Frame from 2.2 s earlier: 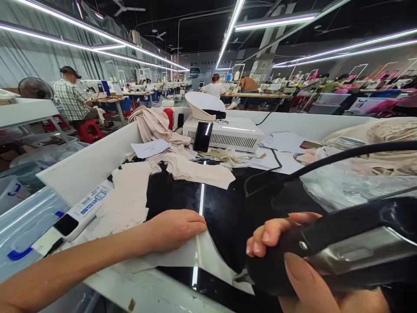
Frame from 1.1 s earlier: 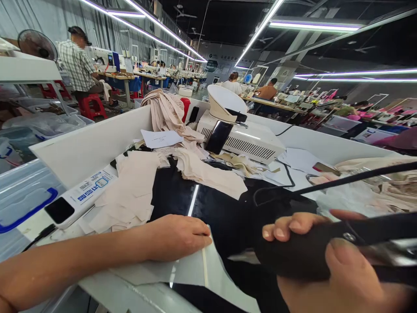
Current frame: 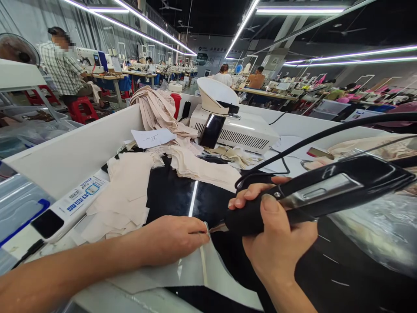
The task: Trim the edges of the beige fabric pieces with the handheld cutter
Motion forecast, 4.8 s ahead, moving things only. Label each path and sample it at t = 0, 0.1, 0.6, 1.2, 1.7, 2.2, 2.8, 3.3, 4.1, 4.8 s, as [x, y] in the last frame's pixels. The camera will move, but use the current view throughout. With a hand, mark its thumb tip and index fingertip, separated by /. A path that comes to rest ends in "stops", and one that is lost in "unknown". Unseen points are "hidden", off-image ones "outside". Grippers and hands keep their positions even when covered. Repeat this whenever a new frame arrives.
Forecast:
black handheld electric cutter: [316, 197] [325, 200] [332, 208] [375, 230] [344, 222] [365, 241] hidden outside outside [355, 240]
beige fabric piece: [195, 270] [197, 270] [195, 268] [200, 266] [200, 268] [200, 268] [189, 237] [186, 233] [183, 231] [180, 230]
left hand: [197, 240]/[208, 241] [197, 241]/[208, 242] [194, 239]/[207, 243] [206, 253]/[209, 253] [200, 253]/[209, 255] [200, 255]/[211, 257] [213, 272]/[216, 275] [208, 275]/[213, 278] [205, 269]/[214, 275] [209, 273]/[217, 273]
right hand: [258, 186]/[275, 183] [261, 189]/[283, 185] [262, 195]/[284, 190] [291, 211]/[308, 206] [272, 210]/[291, 200] [281, 219]/[301, 209] [374, 286]/[373, 255] [353, 279]/[363, 255] [311, 244]/[321, 228] [280, 222]/[296, 212]

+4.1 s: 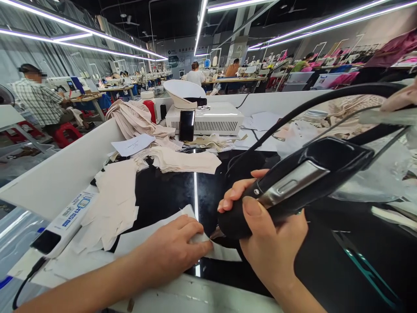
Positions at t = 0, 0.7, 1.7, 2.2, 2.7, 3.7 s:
black handheld electric cutter: [293, 185] [267, 177] [292, 157] [304, 148] stops
beige fabric piece: [175, 219] [173, 219] [181, 233] [164, 244] [185, 203] [191, 163]
left hand: [198, 245]/[208, 248] [203, 248]/[210, 246] [182, 210]/[184, 207] [206, 226]/[200, 221] [189, 161]/[194, 154] [176, 149]/[172, 145]
right hand: [238, 187]/[252, 177] [223, 181]/[238, 172] unknown

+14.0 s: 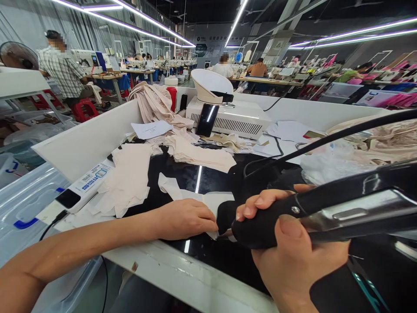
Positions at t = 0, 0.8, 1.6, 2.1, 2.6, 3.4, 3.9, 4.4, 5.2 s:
black handheld electric cutter: [331, 211] [326, 211] [329, 202] [331, 204] [345, 214] [375, 195] [367, 199] [362, 197] [352, 195]
beige fabric piece: [198, 197] [198, 198] [198, 199] [197, 199] [198, 203] [187, 232] stops
left hand: [209, 225]/[214, 232] [208, 229]/[213, 237] [206, 228]/[211, 237] [206, 229]/[212, 237] [207, 236]/[210, 239] [227, 242]/[235, 236] [232, 245]/[227, 236] [232, 242]/[226, 234] [227, 242]/[224, 235]
right hand: [270, 202]/[296, 187] [277, 201]/[302, 186] [265, 193]/[291, 187] [265, 195]/[290, 189] [273, 207]/[298, 196] [313, 187]/[327, 190] [308, 188]/[316, 194] [301, 187]/[314, 192] [298, 187]/[308, 192]

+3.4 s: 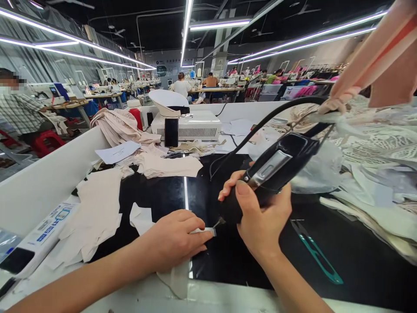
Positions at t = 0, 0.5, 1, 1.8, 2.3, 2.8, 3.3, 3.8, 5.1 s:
black handheld electric cutter: [268, 172] [267, 176] [266, 175] [261, 176] [267, 182] [265, 176] [270, 179] [272, 179] [264, 176]
left hand: [206, 245]/[211, 236] [208, 246]/[205, 238] [207, 243]/[204, 236] [205, 244]/[203, 239] [206, 244]/[201, 241] [204, 244]/[201, 241] [198, 243]/[198, 245] [195, 239]/[198, 244] [194, 240]/[198, 244]
right hand: [234, 176]/[249, 175] [233, 178]/[246, 180] [230, 178]/[244, 179] [228, 179]/[241, 180] [235, 185]/[248, 182] [233, 179]/[248, 178] [233, 183]/[251, 181] [234, 181]/[252, 179] [228, 177]/[246, 171]

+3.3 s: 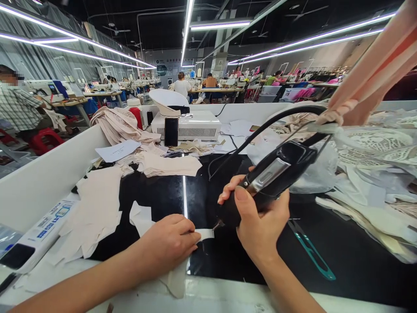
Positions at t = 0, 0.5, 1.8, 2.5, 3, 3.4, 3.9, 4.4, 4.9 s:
black handheld electric cutter: [268, 178] [270, 178] [263, 175] [274, 182] [268, 182] [265, 191] [271, 200] [282, 200] [287, 204]
beige fabric piece: [167, 246] [169, 246] [172, 245] [171, 246] [172, 244] [170, 247] [170, 241] [170, 232] [169, 231]
left hand: [197, 241]/[197, 243] [194, 237]/[197, 242] [193, 238]/[197, 242] [195, 237]/[197, 243] [193, 238]/[198, 243] [189, 239]/[199, 243] [182, 244]/[190, 249] [180, 247]/[191, 251] [206, 281]/[202, 247]
right hand: [233, 182]/[251, 180] [233, 180]/[251, 178] [227, 176]/[245, 170] [230, 183]/[252, 175] [230, 184]/[249, 177] [231, 190]/[248, 185] [231, 198]/[250, 198] [233, 197]/[257, 190] [235, 206]/[258, 203]

